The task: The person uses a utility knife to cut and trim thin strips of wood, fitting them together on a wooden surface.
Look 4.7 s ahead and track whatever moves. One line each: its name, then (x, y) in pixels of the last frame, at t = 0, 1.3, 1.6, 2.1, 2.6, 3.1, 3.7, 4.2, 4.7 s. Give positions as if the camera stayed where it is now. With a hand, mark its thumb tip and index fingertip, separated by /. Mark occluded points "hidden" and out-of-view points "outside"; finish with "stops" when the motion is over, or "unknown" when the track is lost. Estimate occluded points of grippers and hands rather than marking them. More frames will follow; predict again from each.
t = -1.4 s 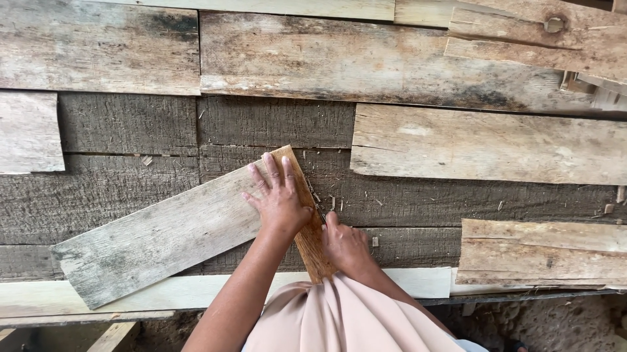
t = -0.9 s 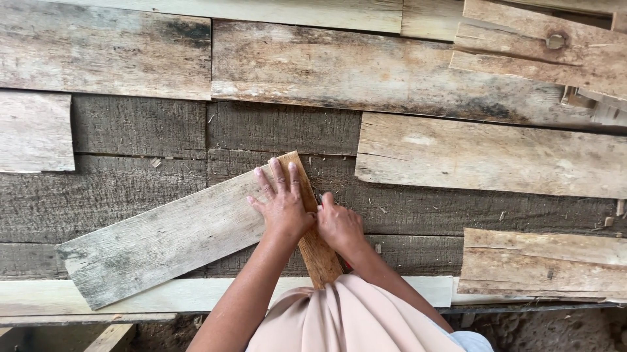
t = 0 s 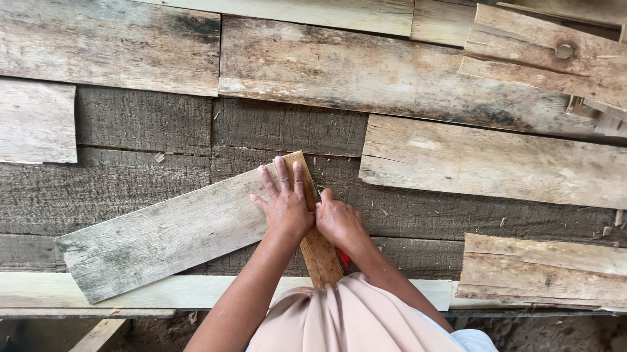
right hand: (317, 205)/(324, 200) (327, 233)/(333, 233) (328, 232)/(331, 230) (328, 234)/(333, 235) (329, 235)/(332, 229) (329, 236)/(334, 235) stops

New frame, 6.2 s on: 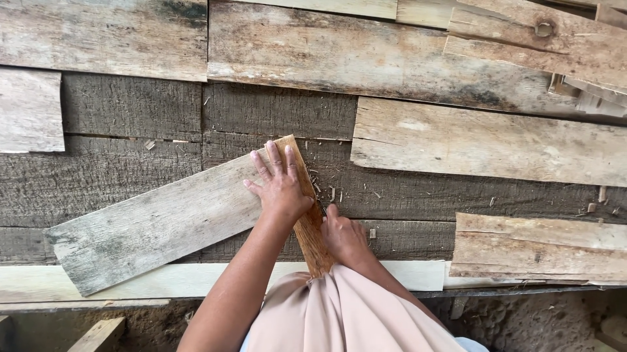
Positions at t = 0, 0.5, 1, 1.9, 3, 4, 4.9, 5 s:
short grey veneer sheet: (164, 222) (164, 222) (164, 222) (164, 222) (164, 222) (164, 222) (205, 190) (224, 187)
short brown wooden guide slat: (304, 208) (305, 208) (302, 209) (305, 210) (307, 211) (377, 186) (413, 201) (416, 205)
red utility knife: (326, 215) (328, 216) (324, 213) (338, 230) (384, 206) stops
left hand: (301, 203)/(287, 149) (301, 204)/(287, 150) (302, 205)/(287, 152) (301, 205)/(286, 150) (303, 202)/(284, 154) (265, 231)/(270, 228) (252, 225)/(260, 233) (264, 221)/(271, 229)
right hand: (326, 222)/(330, 220) (326, 219)/(330, 219) (322, 220)/(326, 215) (322, 208)/(329, 208) (322, 186)/(320, 170) (353, 211)/(363, 191) (390, 201)/(404, 180) (392, 192)/(404, 175)

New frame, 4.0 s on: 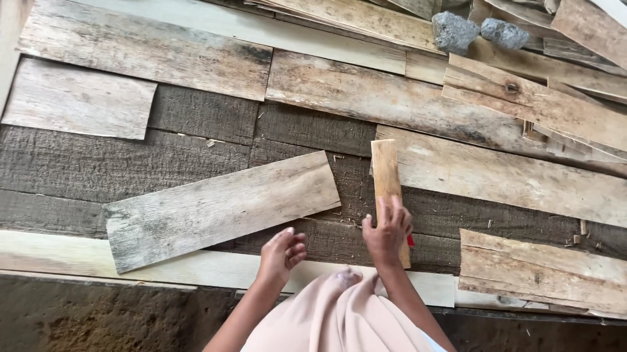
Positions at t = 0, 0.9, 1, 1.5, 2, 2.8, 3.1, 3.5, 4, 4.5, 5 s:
short grey veneer sheet: (223, 209) (252, 180) (268, 180) (277, 149) (261, 131) (262, 128) (260, 127) (261, 128) (261, 134) (265, 131) (255, 140)
short brown wooden guide slat: (390, 200) (425, 221) (429, 223) (408, 185) stops
left hand: (291, 231)/(294, 231) (285, 216)/(291, 225) (296, 214)/(301, 223) (249, 172)/(250, 183) (237, 132)/(223, 109) (176, 118)/(160, 102) (172, 116)/(160, 102) (174, 117)/(164, 97) (200, 113)/(192, 96) (209, 107)/(201, 88) (205, 110)/(197, 92)
right hand: (371, 217)/(380, 198) (402, 213)/(414, 193) (406, 199)/(415, 187) (372, 163)/(387, 156) (309, 148)/(321, 112) (255, 164)/(240, 145) (254, 163)/(239, 144) (252, 163)/(238, 143) (254, 164)/(239, 147) (254, 165)/(248, 145) (263, 170)/(270, 125)

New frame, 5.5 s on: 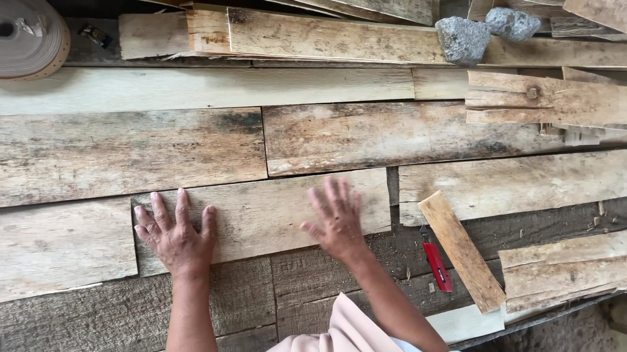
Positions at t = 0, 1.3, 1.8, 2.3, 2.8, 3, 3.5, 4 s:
short brown wooden guide slat: (461, 251) (450, 239) (437, 300) stops
red utility knife: (436, 264) (476, 258) (526, 253) (496, 220) (497, 227) (501, 227) (526, 228) (529, 226)
long pale veneer sheet: (516, 186) (516, 186) (516, 186) (507, 173) (498, 180) (500, 181) (532, 185) (529, 184)
left hand: (210, 207)/(182, 191) (390, 238)/(380, 230) (404, 236)/(395, 226) (367, 205)/(375, 176) (389, 201)/(386, 183) (388, 201)/(385, 181) (388, 204)/(392, 185) (386, 204)/(388, 186)
right hand: (301, 226)/(311, 186) (454, 255)/(468, 244) (506, 228)/(502, 222) (486, 200)/(494, 200) (487, 210)/(499, 209) (491, 211)/(504, 210) (520, 210)/(534, 211) (521, 210)/(540, 209)

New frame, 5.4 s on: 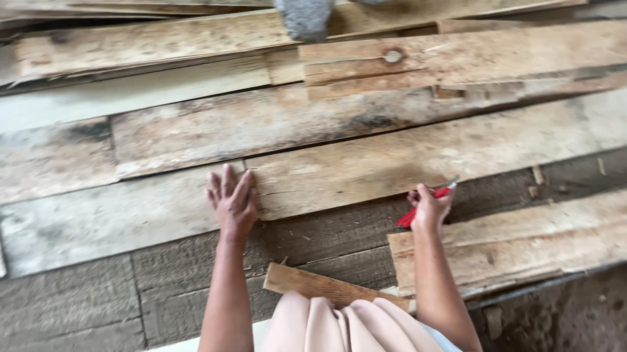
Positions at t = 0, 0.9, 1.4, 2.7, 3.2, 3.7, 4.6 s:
short brown wooden guide slat: (336, 291) (336, 291) (336, 291) (331, 284) (311, 293) (320, 241) (348, 188)
red utility knife: (425, 205) (432, 207) (431, 206) (354, 292) (338, 285) (404, 260) (431, 239)
long pale veneer sheet: (441, 154) (421, 160) (425, 160) (446, 123) stops
left hand: (255, 191)/(252, 172) (259, 194)/(256, 172) (285, 179)/(269, 156) (297, 256)/(293, 246) (268, 280)/(257, 265) (243, 252)/(249, 247) (359, 246)/(355, 233)
right hand: (421, 184)/(451, 183) (429, 188)/(451, 186) (427, 189)/(447, 186) (342, 314)/(344, 270) (337, 297)/(338, 284) (392, 258)/(403, 244) (419, 246)/(424, 236)

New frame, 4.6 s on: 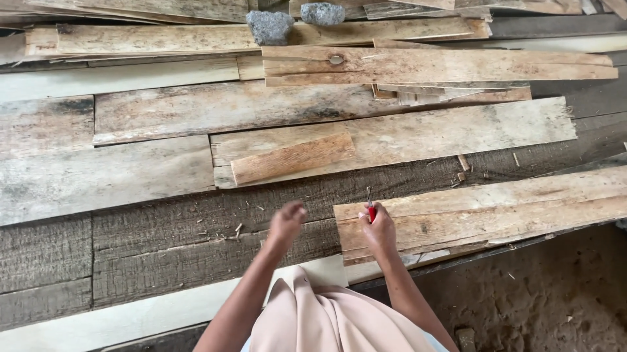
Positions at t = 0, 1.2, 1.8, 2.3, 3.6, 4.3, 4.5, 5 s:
red utility knife: (371, 210) (416, 248) (442, 236) (415, 247) (255, 262) (153, 243) (122, 238) (30, 264)
long cracked tan veneer sheet: (488, 213) (461, 201) (427, 195) (406, 206) (186, 228) (163, 231) (145, 235) (65, 258)
left hand: (304, 210)/(303, 203) (265, 203)/(267, 198) (257, 256)/(246, 247) (295, 232)/(306, 225) (58, 273)/(64, 273) (34, 271)/(53, 278) (16, 278)/(48, 292) outside
right hand: (361, 216)/(366, 209) (409, 226)/(416, 231) (440, 218)/(452, 226) (408, 228)/(421, 233) (248, 242)/(257, 245) (145, 252)/(148, 236) (114, 244)/(117, 229) (19, 273)/(44, 267)

